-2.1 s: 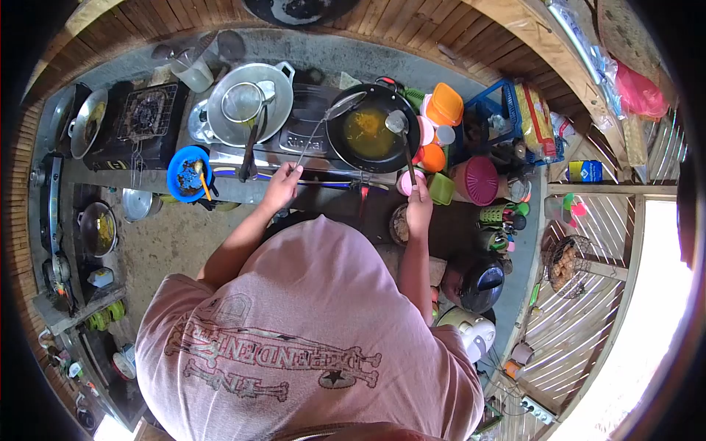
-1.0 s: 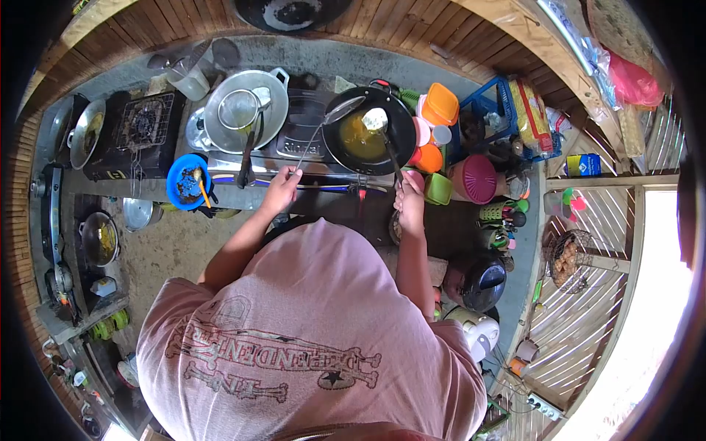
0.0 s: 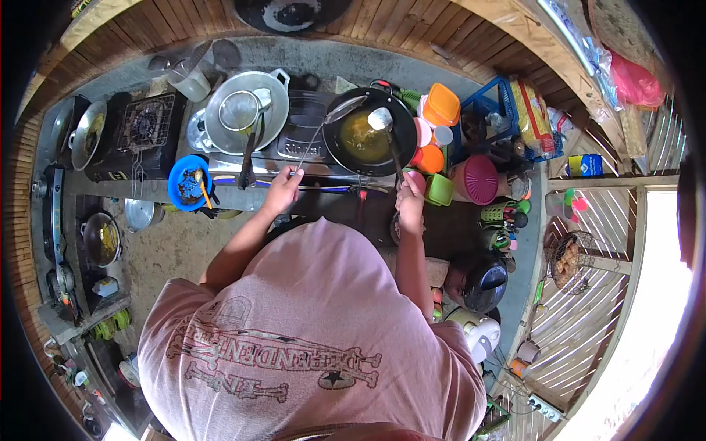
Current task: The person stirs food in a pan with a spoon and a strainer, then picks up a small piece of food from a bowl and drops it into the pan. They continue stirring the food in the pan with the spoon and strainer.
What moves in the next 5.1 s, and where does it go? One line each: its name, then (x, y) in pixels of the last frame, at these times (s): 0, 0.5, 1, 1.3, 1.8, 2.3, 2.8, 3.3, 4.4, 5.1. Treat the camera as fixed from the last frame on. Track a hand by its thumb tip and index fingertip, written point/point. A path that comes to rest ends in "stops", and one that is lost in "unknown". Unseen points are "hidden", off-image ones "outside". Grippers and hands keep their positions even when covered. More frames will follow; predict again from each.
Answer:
metal spoon with dark handle: (390, 139) (405, 149) (397, 138) (405, 148) (400, 138) (404, 149) (391, 136) (406, 143) (400, 139) (400, 145)

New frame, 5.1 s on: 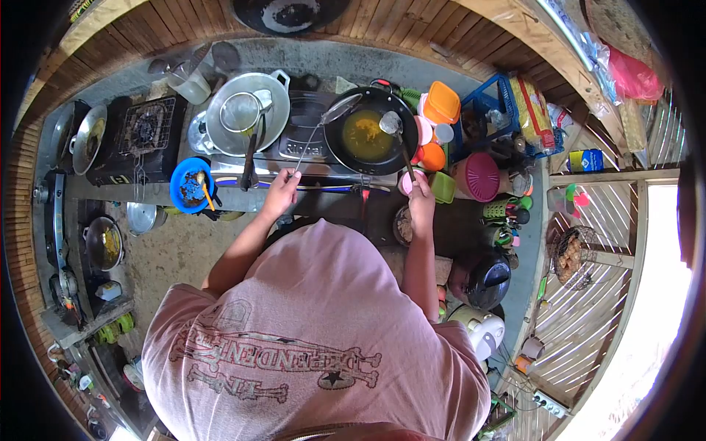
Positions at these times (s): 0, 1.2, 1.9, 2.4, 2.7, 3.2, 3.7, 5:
metal spoon with dark handle: (402, 143) (384, 163) (384, 159) (399, 132) (403, 125) (403, 127) (389, 159) (406, 127)

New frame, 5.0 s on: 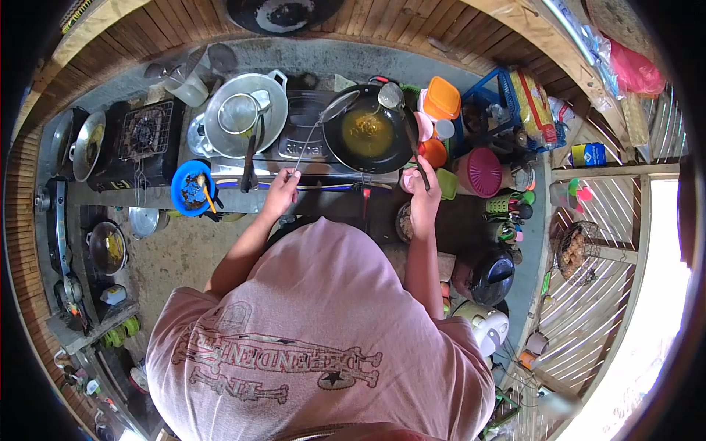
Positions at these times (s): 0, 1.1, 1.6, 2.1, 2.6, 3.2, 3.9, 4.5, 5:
metal spoon with dark handle: (406, 125) (389, 157) (402, 130) (405, 124) (395, 156) (390, 157) (409, 121) (410, 141) (390, 142)
right hand: (416, 169)/(418, 156) (412, 178)/(410, 170) (419, 171)/(418, 159) (419, 167)/(419, 155) (413, 175)/(411, 168) (414, 177)/(411, 170) (422, 164)/(421, 154) (417, 172)/(417, 162) (404, 167)/(402, 157)

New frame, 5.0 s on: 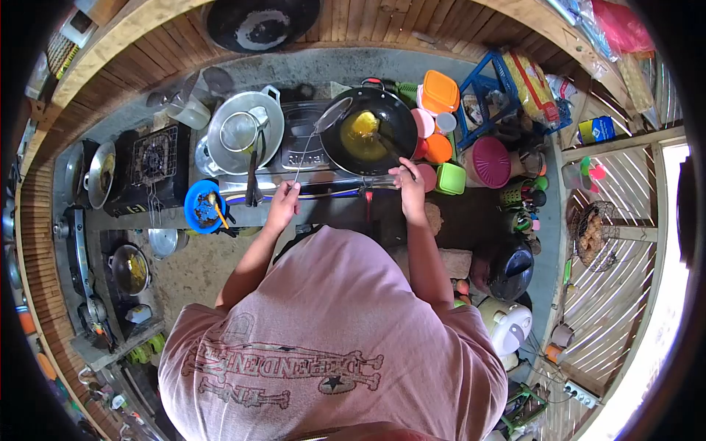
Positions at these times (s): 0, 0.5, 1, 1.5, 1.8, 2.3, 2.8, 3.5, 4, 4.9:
metal spoon with dark handle: (386, 142) (418, 147) (388, 138) (417, 145) (414, 152) (410, 172) (393, 153) (402, 149) (407, 145) (411, 139)
left hand: (297, 181)/(299, 185) (310, 182)/(312, 185) (312, 187)/(315, 191) (305, 191)/(307, 195) (304, 191)/(307, 194) (305, 191)/(306, 194) (303, 185)/(306, 187) stops
right hand: (402, 166)/(400, 156) (425, 176)/(424, 167) (401, 161)/(400, 153) (425, 173)/(424, 163) (427, 178)/(427, 165) (428, 201)/(422, 189) (408, 181)/(405, 171) (413, 172)/(414, 163) (425, 156)/(422, 151) (421, 158)/(421, 151)

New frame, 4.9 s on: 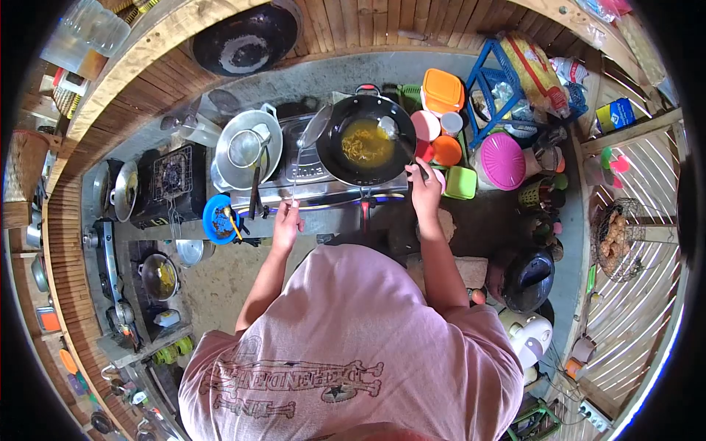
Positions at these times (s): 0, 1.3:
metal spoon with dark handle: (403, 144) (379, 158)
right hand: (414, 164)/(416, 157) (411, 175)/(407, 168)

